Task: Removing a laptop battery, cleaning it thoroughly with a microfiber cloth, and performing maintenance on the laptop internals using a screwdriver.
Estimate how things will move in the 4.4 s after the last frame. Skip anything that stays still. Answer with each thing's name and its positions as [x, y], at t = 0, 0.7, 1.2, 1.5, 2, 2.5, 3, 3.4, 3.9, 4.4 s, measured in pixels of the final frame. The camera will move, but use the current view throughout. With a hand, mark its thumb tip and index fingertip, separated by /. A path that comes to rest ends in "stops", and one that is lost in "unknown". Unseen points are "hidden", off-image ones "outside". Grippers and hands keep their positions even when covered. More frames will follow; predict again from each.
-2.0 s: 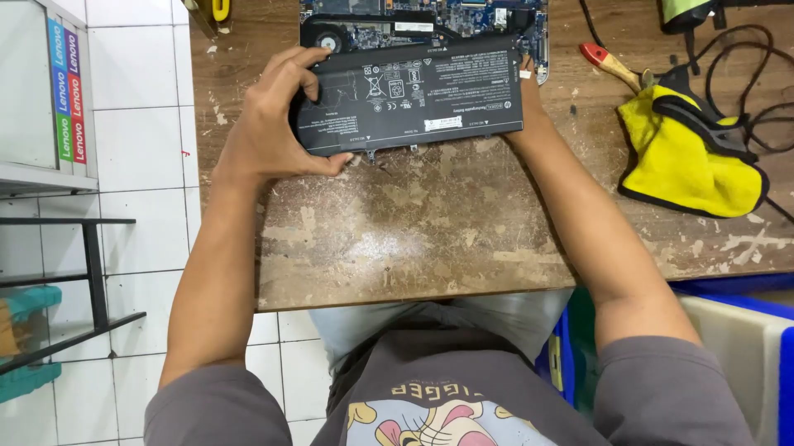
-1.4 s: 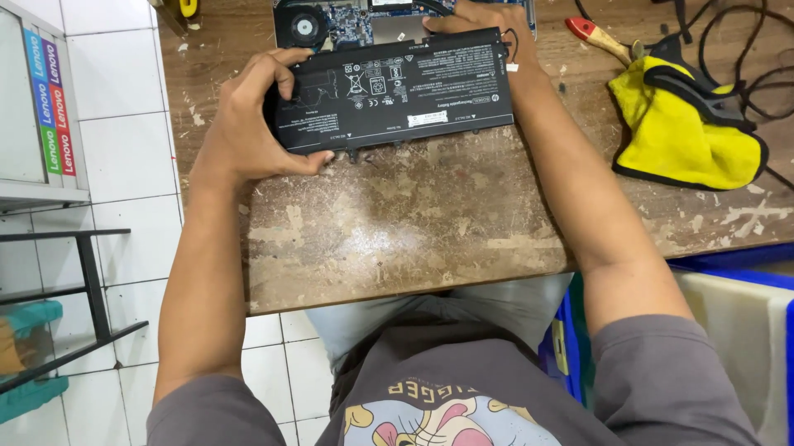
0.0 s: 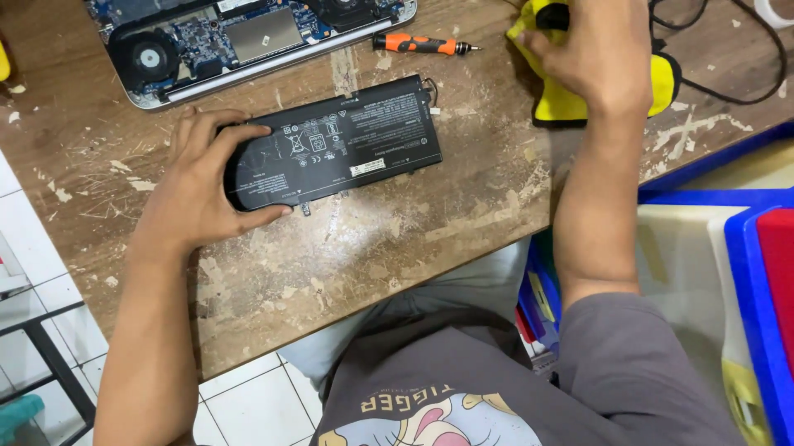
black laptop battery: [335, 144] [349, 162] [330, 181] [329, 184] [330, 186] [329, 185] [326, 196] [309, 200] [306, 204] [329, 201]
yellow and grey microfiber cloth: hidden [518, 149] [518, 161] [489, 146] [497, 157] [498, 173] [481, 198] [449, 227] [428, 238] [428, 255]
left hand: [284, 218]/[262, 133] [322, 227]/[302, 138] [401, 209]/[368, 129] [392, 195]/[361, 128] [382, 174]/[351, 125] [361, 160]/[332, 139] [376, 203]/[347, 185] [360, 210]/[342, 198] [355, 225]/[334, 208] [245, 114]/[249, 70]

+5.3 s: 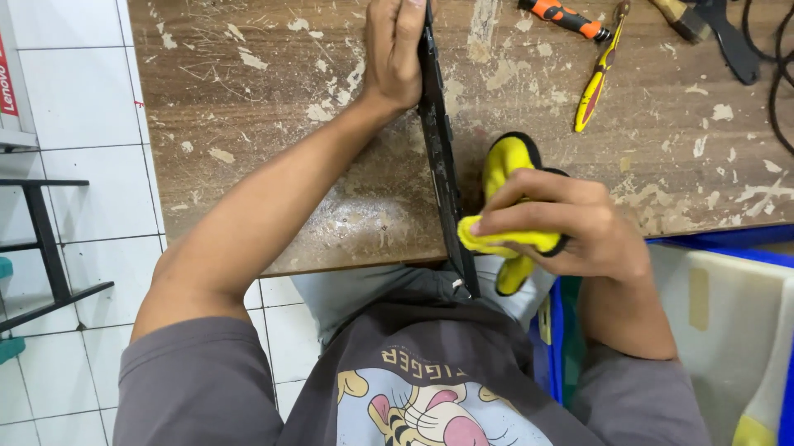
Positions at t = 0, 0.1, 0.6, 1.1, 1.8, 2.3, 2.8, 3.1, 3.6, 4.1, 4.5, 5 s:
black laptop battery: [438, 136] [433, 136] [411, 125] [407, 125] [408, 117] [406, 115] [407, 108] [406, 110] [410, 116] [407, 118] [415, 123] [415, 128]
yellow and grey microfiber cloth: [514, 204] [506, 207] [495, 205] [521, 107] [536, 72] [536, 67] [527, 63] [527, 57] [547, 59] [536, 64] [581, 53] [600, 58]
left hand: [413, 0]/[415, 32] [407, 1]/[418, 29] outside/[424, 4] outside outside outside outside outside outside outside [437, 12]/outside [436, 47]/outside
right hand: [500, 245]/[476, 233] [475, 258]/[455, 242] [403, 201]/[385, 199] [453, 34]/[446, 21] [466, 47]/[423, 29] [448, 71]/[413, 52] [450, 22]/outside [426, 25]/[415, 2] [427, 54]/[419, 38] [445, 61]/[412, 47] [476, 36]/[464, 19] [499, 44]/[485, 24]

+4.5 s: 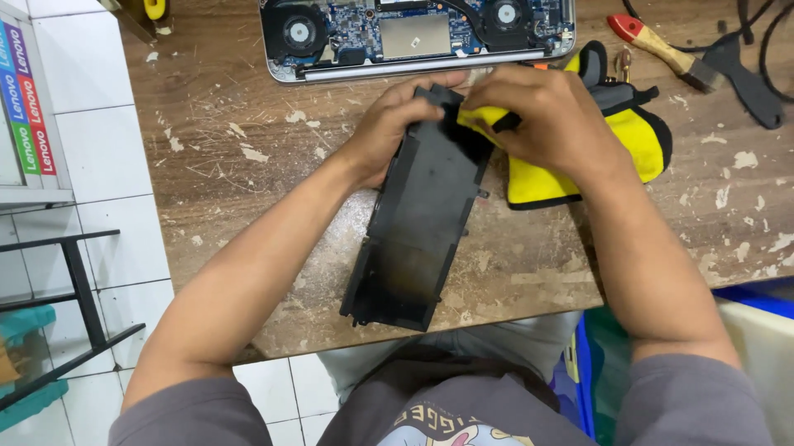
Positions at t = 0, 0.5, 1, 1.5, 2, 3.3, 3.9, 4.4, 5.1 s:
yellow and grey microfiber cloth: [589, 139] [611, 137] [625, 139] [609, 153] [588, 153] [541, 155] [532, 176] [521, 179] [523, 190]
left hand: [438, 105]/[467, 77] [440, 131]/[467, 78] [441, 128]/[473, 76] [435, 134]/[466, 70] [426, 125]/[458, 71] [403, 51]/[461, 76] [401, 50]/[466, 90] [401, 53]/[467, 88] [446, 103]/[464, 83]
right hand: [480, 120]/[466, 110] [504, 122]/[489, 106] [504, 143]/[479, 130] [489, 153]/[474, 137] [473, 123]/[466, 111] [446, 114]/[429, 105] [427, 153]/[411, 145] [421, 196]/[393, 199] [440, 238]/[417, 239]

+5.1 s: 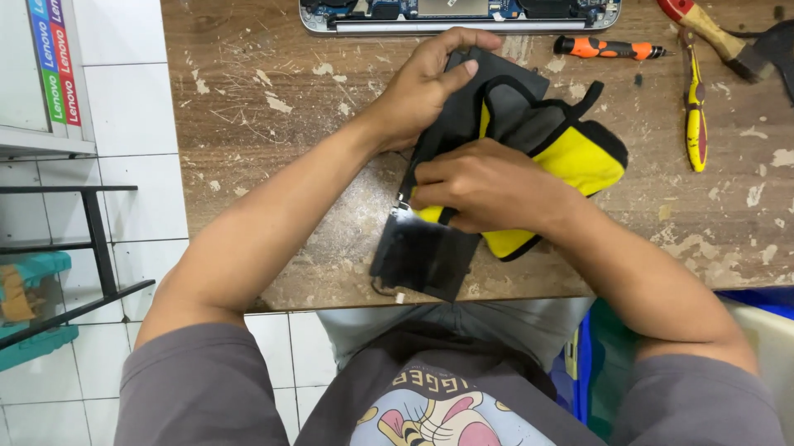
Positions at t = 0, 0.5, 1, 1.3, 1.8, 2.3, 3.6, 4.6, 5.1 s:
black laptop battery: [454, 173] [461, 174] [461, 174] [461, 174] [465, 169] [465, 121] [484, 120] [496, 106] [496, 105]
yellow and grey microfiber cloth: [546, 161] [610, 135] [599, 131] [605, 126] [600, 133] [612, 127] [617, 127] [579, 143] [570, 149]
left hand: [476, 66]/[497, 45] [476, 55]/[497, 42] [472, 39]/[500, 44] [484, 53]/[498, 42] [482, 53]/[500, 30] [469, 56]/[462, 31] [465, 164]/[496, 27] [456, 146]/[496, 53] [458, 144]/[488, 50]
right hand: [455, 206]/[431, 203] [510, 104]/[492, 79] [486, 103]/[468, 89] [494, 75]/[496, 57] [480, 119]/[477, 100] [520, 61]/[521, 49] [529, 67]/[527, 48] [492, 120]/[460, 103] [489, 120]/[448, 96]

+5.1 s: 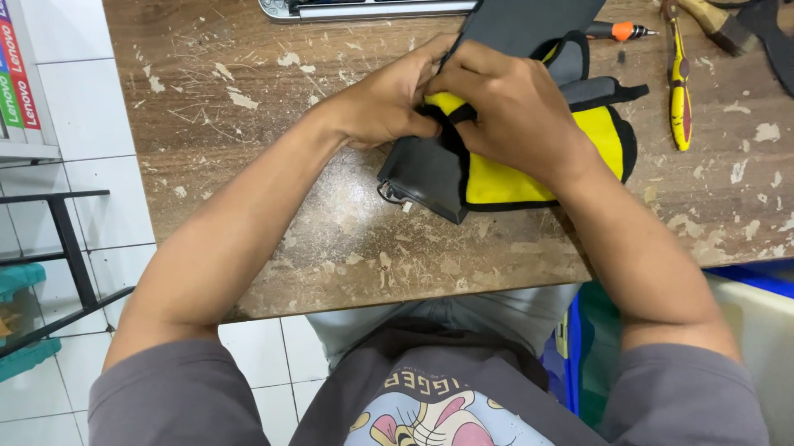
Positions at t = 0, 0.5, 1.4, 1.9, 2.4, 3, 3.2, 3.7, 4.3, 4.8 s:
black laptop battery: [479, 94] [485, 97] [493, 92] [499, 89] [486, 98] [482, 104] [484, 108] [488, 107] [504, 127] [495, 148]
yellow and grey microfiber cloth: [558, 139] [567, 149] [589, 181] [617, 191] [603, 199] [579, 221] [610, 207] [612, 201] [618, 189] [616, 212]
left hand: [441, 138]/[468, 36] [445, 138]/[477, 42] [449, 134]/[473, 41] [482, 111]/[482, 53] [477, 114]/[469, 56] [474, 114]/[474, 62] [474, 114]/[471, 60] [471, 118]/[447, 56] [481, 153]/[503, 93] [464, 180]/[499, 133]
right hand: [473, 111]/[428, 88] [466, 119]/[439, 100] [483, 161]/[496, 152] [513, 148]/[511, 127] [514, 175]/[491, 146] [485, 219]/[464, 197] [507, 178]/[507, 146] [533, 163]/[516, 134] [530, 156]/[518, 123] [523, 166]/[526, 143]

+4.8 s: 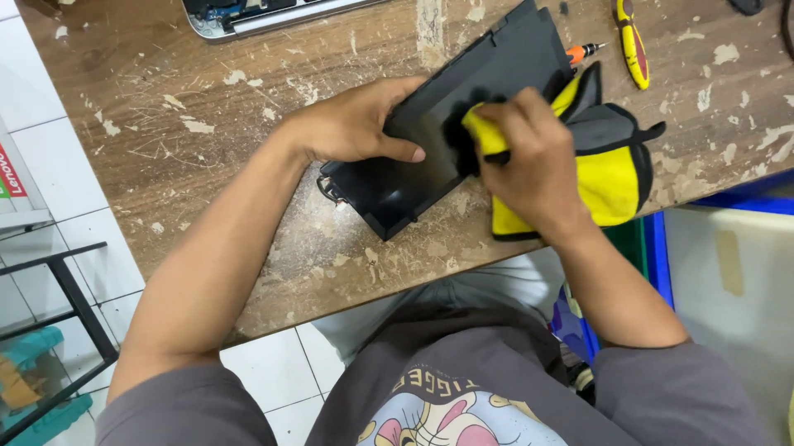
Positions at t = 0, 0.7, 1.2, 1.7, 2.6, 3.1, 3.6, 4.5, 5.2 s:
black laptop battery: [452, 121] [451, 119] [445, 116] [449, 113] [459, 115] [460, 112] [451, 128] [436, 145] [432, 144]
yellow and grey microfiber cloth: [583, 161] [539, 164] [477, 176] [497, 172] [503, 192] [499, 208] [583, 194] [672, 127] [581, 173]
orange and black screwdriver: [578, 53] [578, 53] [578, 53] [578, 53] [578, 53] [578, 53] [578, 53] [551, 4] [617, 20]
left hand: [427, 159]/[453, 106] [413, 68]/[454, 96] [400, 46]/[440, 93] [403, 37]/[445, 97] [425, 98]/[445, 96] [422, 101]/[443, 93] [427, 110]/[450, 111] [409, 134]/[430, 98] [419, 128]/[431, 102]
right hand: [485, 134]/[482, 111] [448, 131]/[430, 114] [396, 164]/[359, 136] [405, 151]/[389, 121] [410, 181]/[391, 145] [403, 192]/[374, 179] [498, 160]/[480, 127] [578, 31]/[592, 31] [516, 96]/[530, 92]

